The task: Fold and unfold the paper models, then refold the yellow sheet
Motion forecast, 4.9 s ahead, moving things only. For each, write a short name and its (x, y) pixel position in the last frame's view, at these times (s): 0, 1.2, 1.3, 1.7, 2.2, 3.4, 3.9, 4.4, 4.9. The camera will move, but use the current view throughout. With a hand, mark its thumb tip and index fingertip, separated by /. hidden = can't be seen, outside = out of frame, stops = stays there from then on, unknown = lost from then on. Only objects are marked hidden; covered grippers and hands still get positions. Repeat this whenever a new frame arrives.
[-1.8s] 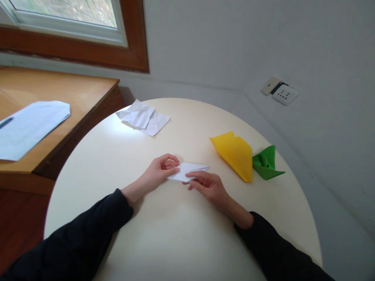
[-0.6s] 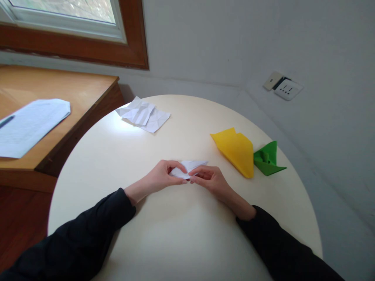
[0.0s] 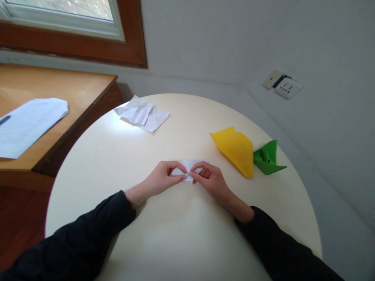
small white folded paper model: (189, 169) (188, 172) (188, 172) (182, 170) (181, 165) (186, 175) stops
left hand: (187, 177)/(186, 174) (189, 175)/(188, 167) (189, 175)/(188, 167) (187, 174)/(185, 173) (186, 169)/(188, 168) (192, 176)/(188, 178) (193, 179)/(189, 176) (193, 179)/(193, 175) (193, 180)/(193, 180)
right hand: (188, 173)/(191, 172) (194, 171)/(196, 164) (194, 170)/(196, 163) (187, 166)/(187, 152) (180, 175)/(186, 174) (193, 172)/(194, 177) (191, 177)/(192, 180) stops

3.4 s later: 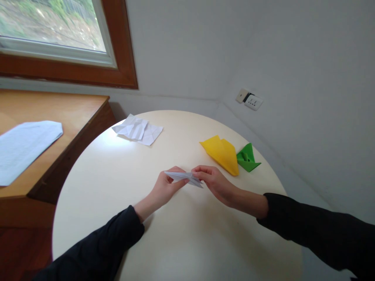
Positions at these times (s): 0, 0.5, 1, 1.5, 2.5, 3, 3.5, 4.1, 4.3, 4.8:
left hand: (190, 178)/(188, 181) (192, 181)/(188, 179) (192, 181)/(191, 178) (191, 182)/(191, 182) (190, 178)/(186, 179) (186, 174)/(184, 178) (184, 171)/(177, 156) (188, 181)/(174, 149) (192, 188)/(192, 168) (189, 185)/(191, 170)
right hand: (191, 175)/(192, 179) (190, 178)/(191, 182) (190, 178)/(191, 181) (190, 179)/(191, 183) (191, 181)/(192, 185) (189, 183)/(188, 181) (192, 178)/(190, 177) (195, 176)/(190, 176) (194, 180)/(189, 179) (192, 181)/(189, 168)

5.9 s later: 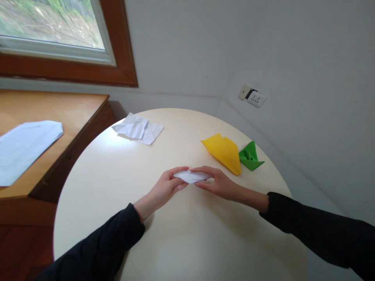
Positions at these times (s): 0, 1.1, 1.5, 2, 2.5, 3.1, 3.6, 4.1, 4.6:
small white folded paper model: (192, 176) (190, 175) (189, 174) (187, 173) (186, 175) (187, 177) (191, 167) (189, 173) (187, 179)
left hand: (187, 180)/(189, 169) (187, 180)/(188, 169) (189, 178)/(188, 168) (189, 176)/(185, 168) (186, 176)/(186, 169) (186, 176)/(189, 173) (185, 171)/(175, 159) (187, 172)/(191, 179) (191, 175)/(192, 177)
right hand: (196, 183)/(189, 172) (195, 180)/(193, 181) (195, 176)/(194, 178) (194, 175)/(193, 175) (195, 180)/(187, 179) (195, 179)/(188, 179) (196, 168)/(195, 170) (188, 170)/(189, 173) (187, 177)/(191, 185)

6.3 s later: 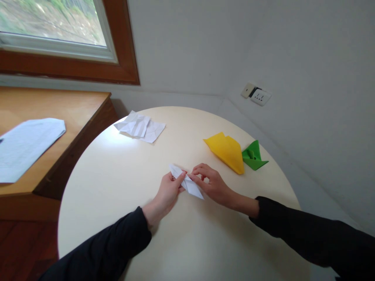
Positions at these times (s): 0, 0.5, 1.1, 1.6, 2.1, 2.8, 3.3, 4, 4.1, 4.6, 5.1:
small white folded paper model: (186, 181) (186, 180) (186, 180) (186, 180) (184, 179) (184, 173) stops
left hand: (189, 172)/(188, 175) (186, 171)/(187, 174) (186, 171)/(188, 174) (187, 171)/(189, 174) (187, 171)/(186, 173) (187, 175)/(186, 168) (187, 176)/(184, 162) (190, 175)/(182, 162) (190, 175)/(182, 162) (191, 176)/(185, 163) (194, 175)/(185, 164)
right hand: (191, 176)/(191, 179) (186, 178)/(193, 183) (188, 179)/(193, 189) (188, 180)/(195, 189) (191, 176)/(192, 179) (190, 180)/(183, 177) (190, 176)/(186, 175) (189, 175)/(191, 177) stops

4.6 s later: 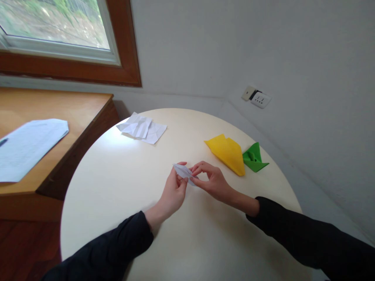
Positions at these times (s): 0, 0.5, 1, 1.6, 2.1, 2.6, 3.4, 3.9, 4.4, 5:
left hand: (192, 177)/(186, 165) (195, 176)/(186, 165) (192, 173)/(189, 175) (191, 173)/(188, 172) (188, 172)/(182, 170) (187, 177)/(189, 177) (193, 175)/(189, 180) (189, 171)/(185, 183) (188, 170)/(187, 179) (193, 174)/(190, 178)
right hand: (191, 178)/(193, 179) (189, 179)/(193, 180) (192, 176)/(194, 173) (193, 173)/(195, 173) (196, 172)/(196, 172) (193, 174)/(194, 173) (190, 176)/(196, 177) (188, 175)/(190, 173) (191, 174)/(191, 175) (190, 171)/(192, 174)

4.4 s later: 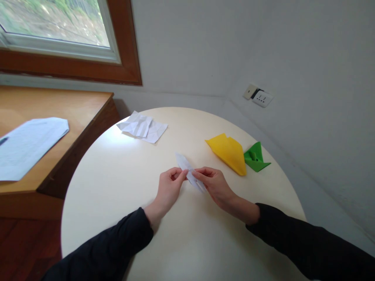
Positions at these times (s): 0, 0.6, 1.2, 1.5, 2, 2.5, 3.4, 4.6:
left hand: (189, 170)/(188, 178) (194, 173)/(191, 177) (191, 173)/(186, 177) (190, 173)/(183, 173) (192, 173)/(182, 168) (192, 172)/(190, 174) (192, 174)/(190, 174) (194, 177)/(190, 169)
right hand: (192, 173)/(191, 174) (191, 171)/(193, 174) (193, 172)/(197, 173) (193, 174)/(200, 171) (194, 173)/(197, 167) (193, 174)/(195, 174) (189, 174)/(189, 180) (193, 179)/(197, 177)

